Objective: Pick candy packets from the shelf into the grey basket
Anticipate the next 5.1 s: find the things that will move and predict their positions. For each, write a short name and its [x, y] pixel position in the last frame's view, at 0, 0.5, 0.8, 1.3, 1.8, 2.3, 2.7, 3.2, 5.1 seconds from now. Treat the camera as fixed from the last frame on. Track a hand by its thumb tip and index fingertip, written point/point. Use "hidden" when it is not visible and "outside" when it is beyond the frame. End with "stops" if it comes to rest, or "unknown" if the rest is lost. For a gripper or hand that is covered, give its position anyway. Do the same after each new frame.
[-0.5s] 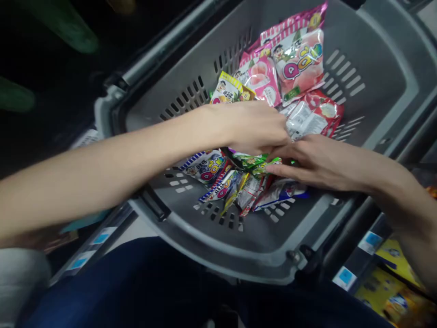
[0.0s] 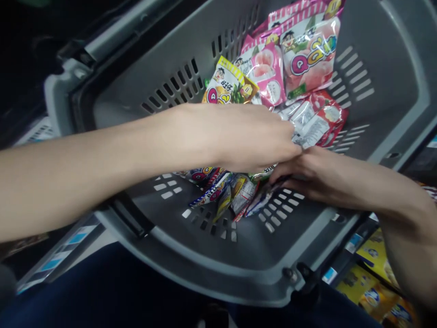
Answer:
blue blueberry QQ candy packet: [268, 196] [287, 155] [322, 135] [329, 137] [330, 136] [350, 127] [351, 126] [352, 115] [408, 84]
left hand: [272, 163]/[271, 161] [352, 90]/[357, 115] [324, 180]/[338, 151] [308, 196]/[324, 157] [305, 193]/[326, 158] [325, 181]/[339, 147] [324, 180]/[343, 148] unknown
right hand: [281, 182]/[271, 184] [316, 108]/[310, 123] [379, 81]/[341, 75] [376, 71]/[354, 76] [385, 68]/[366, 69] outside/[419, 48] outside/[421, 47] outside unknown

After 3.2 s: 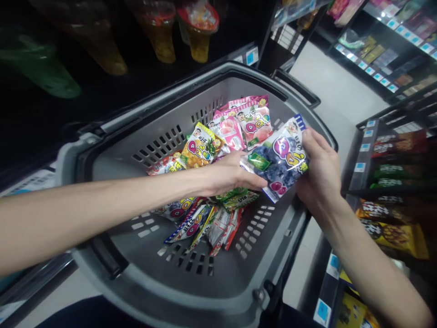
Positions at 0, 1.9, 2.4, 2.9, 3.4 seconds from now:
blue blueberry QQ candy packet: [280, 159] [294, 145] [293, 146] [287, 137] [277, 142]

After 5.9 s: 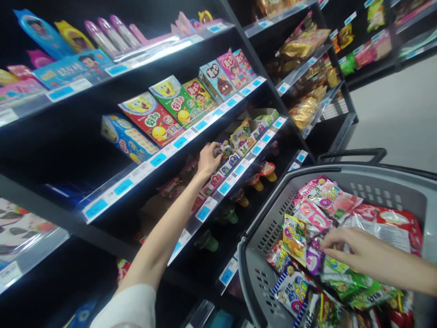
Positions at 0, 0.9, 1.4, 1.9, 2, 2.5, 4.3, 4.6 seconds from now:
yellow pineapple QQ candy packet: [295, 238] [295, 238] [295, 238] [295, 238] [295, 238] [295, 238] [309, 237] [310, 216]
left hand: [219, 153]/[219, 147] [227, 164]/[229, 162] [226, 167]/[229, 162] [227, 169]/[230, 163] [227, 168]/[229, 162] [229, 166]/[224, 155] [296, 222]/[299, 220] [303, 207]/[303, 210]
right hand: [321, 249]/[321, 251] [327, 258]/[325, 263] [330, 263]/[327, 266] [312, 262]/[321, 258] [317, 265]/[324, 261] [332, 267]/[329, 270] [339, 280]/[338, 279] [330, 251]/[332, 250]

